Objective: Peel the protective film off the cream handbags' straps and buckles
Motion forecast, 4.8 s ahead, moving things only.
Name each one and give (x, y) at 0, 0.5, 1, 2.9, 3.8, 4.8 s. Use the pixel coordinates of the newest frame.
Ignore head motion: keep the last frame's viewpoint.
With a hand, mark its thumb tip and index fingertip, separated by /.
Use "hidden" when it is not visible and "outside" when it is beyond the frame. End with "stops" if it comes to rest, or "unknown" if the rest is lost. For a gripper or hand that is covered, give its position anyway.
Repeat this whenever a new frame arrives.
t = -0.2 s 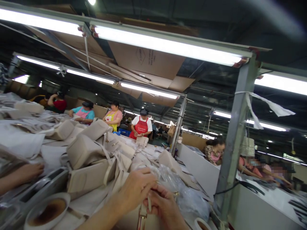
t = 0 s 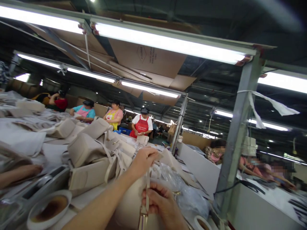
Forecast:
cream handbag: (136, 208) (138, 222) outside (138, 229) outside (135, 227)
small cream strap tab: (149, 192) (150, 196) (149, 199) (147, 199) (147, 202) (152, 198)
left hand: (157, 158)/(159, 167) (152, 184)/(156, 188) (152, 195)/(149, 190) (147, 203)/(147, 200) (146, 206)/(148, 204) (152, 208)/(155, 207)
right hand: (146, 190)/(145, 191) (150, 200)/(147, 200) (150, 197)/(151, 201) unknown

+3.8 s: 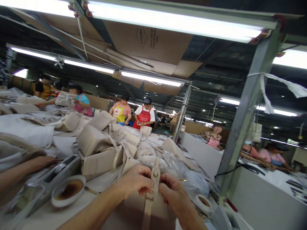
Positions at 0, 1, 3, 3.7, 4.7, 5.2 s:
cream handbag: (145, 208) (144, 203) (145, 208) (149, 198) (147, 192) (145, 192)
small cream strap tab: (154, 183) (158, 179) (153, 204) (151, 176) (149, 174) (150, 173)
left hand: (154, 186)/(155, 184) (159, 188)/(161, 187) (156, 185)/(152, 194) (156, 169)/(155, 169) (150, 175)/(153, 171) (151, 177)/(154, 173)
right hand: (157, 185)/(155, 185) (157, 185)/(160, 191) (149, 219)/(152, 218) outside (202, 199)/(206, 199) outside

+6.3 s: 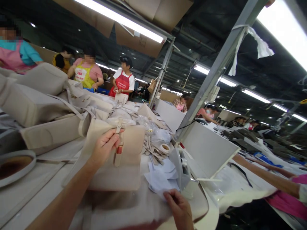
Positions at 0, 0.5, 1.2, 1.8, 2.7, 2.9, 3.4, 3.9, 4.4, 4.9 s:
cream handbag: (113, 157) (111, 157) (111, 159) (111, 160) (111, 164) (112, 160) (113, 157) (114, 156) (106, 155) (94, 159)
small cream strap tab: (118, 132) (117, 133) (117, 134) (116, 134) (105, 147) (119, 135) (118, 132) (119, 131) (110, 143) (97, 142)
white tissue sheet: hidden hidden hidden hidden hidden (152, 179) (156, 157) (167, 156) (147, 154) (116, 150)
left hand: (120, 135)/(123, 131) (118, 135)/(123, 131) (120, 136)/(123, 132) (120, 137)/(123, 132) (116, 125)/(120, 123) (124, 134)/(126, 133) (125, 131)/(125, 130) (125, 131)/(123, 131) (119, 130)/(117, 135) (110, 128)/(109, 130)
right hand: (164, 192)/(166, 200) (161, 183)/(156, 186) (157, 193)/(150, 187) (157, 171)/(161, 179) (141, 176)/(135, 177) (143, 168)/(141, 165) (156, 148)/(155, 144) (160, 147)/(159, 146) unknown

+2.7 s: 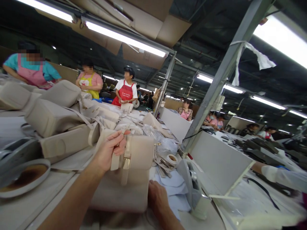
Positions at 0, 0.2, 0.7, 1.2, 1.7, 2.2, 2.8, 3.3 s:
cream handbag: (122, 174) (122, 170) (123, 167) (124, 166) (117, 165) (107, 168) (116, 162) (113, 167)
small cream strap tab: (117, 157) (129, 145) (127, 142) (129, 141) (121, 153) (110, 152) (121, 159) (119, 159)
white tissue sheet: hidden (161, 192) (164, 168) (176, 168) (155, 165) (126, 160) (128, 149) (128, 149)
left hand: (126, 136)/(130, 133) (133, 144)/(134, 142) (135, 141)/(134, 140) (134, 141)/(132, 141) (129, 140)/(127, 145) (122, 138)/(120, 141) (124, 144)/(121, 150) (121, 145)/(114, 146)
right hand: (149, 189)/(143, 189) (152, 180)/(149, 176) (164, 158)/(163, 154) (169, 158)/(167, 156) unknown

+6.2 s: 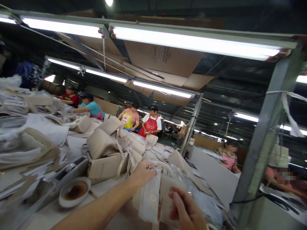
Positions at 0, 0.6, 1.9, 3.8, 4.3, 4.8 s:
cream handbag: (153, 206) (155, 204) (152, 218) (150, 213) (152, 205) (149, 206)
white tissue sheet: (151, 197) (152, 192) (161, 203) (161, 196) (161, 198) (158, 203)
left hand: (156, 174)/(156, 174) (156, 170)/(157, 170) (167, 183)/(163, 181) (163, 178)/(160, 178) (163, 180)/(159, 180) (164, 181)/(158, 188)
right hand: (174, 194)/(167, 192) (158, 169)/(160, 175) (162, 179)/(158, 178) unknown

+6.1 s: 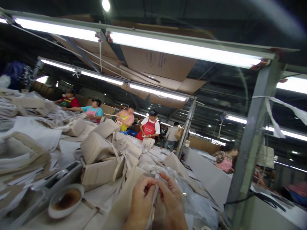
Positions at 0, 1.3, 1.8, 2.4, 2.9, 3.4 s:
cream handbag: (144, 206) (145, 224) (145, 224) (140, 207) (140, 205) (140, 204)
white tissue sheet: (154, 199) (149, 209) (152, 212) (154, 191) (152, 194) (151, 202)
left hand: (160, 183)/(157, 188) (157, 186)/(153, 187) (158, 185)/(154, 189) (155, 188)/(155, 196) (157, 190)/(156, 187) (155, 184)/(148, 190)
right hand: (157, 178)/(160, 174) outside unknown

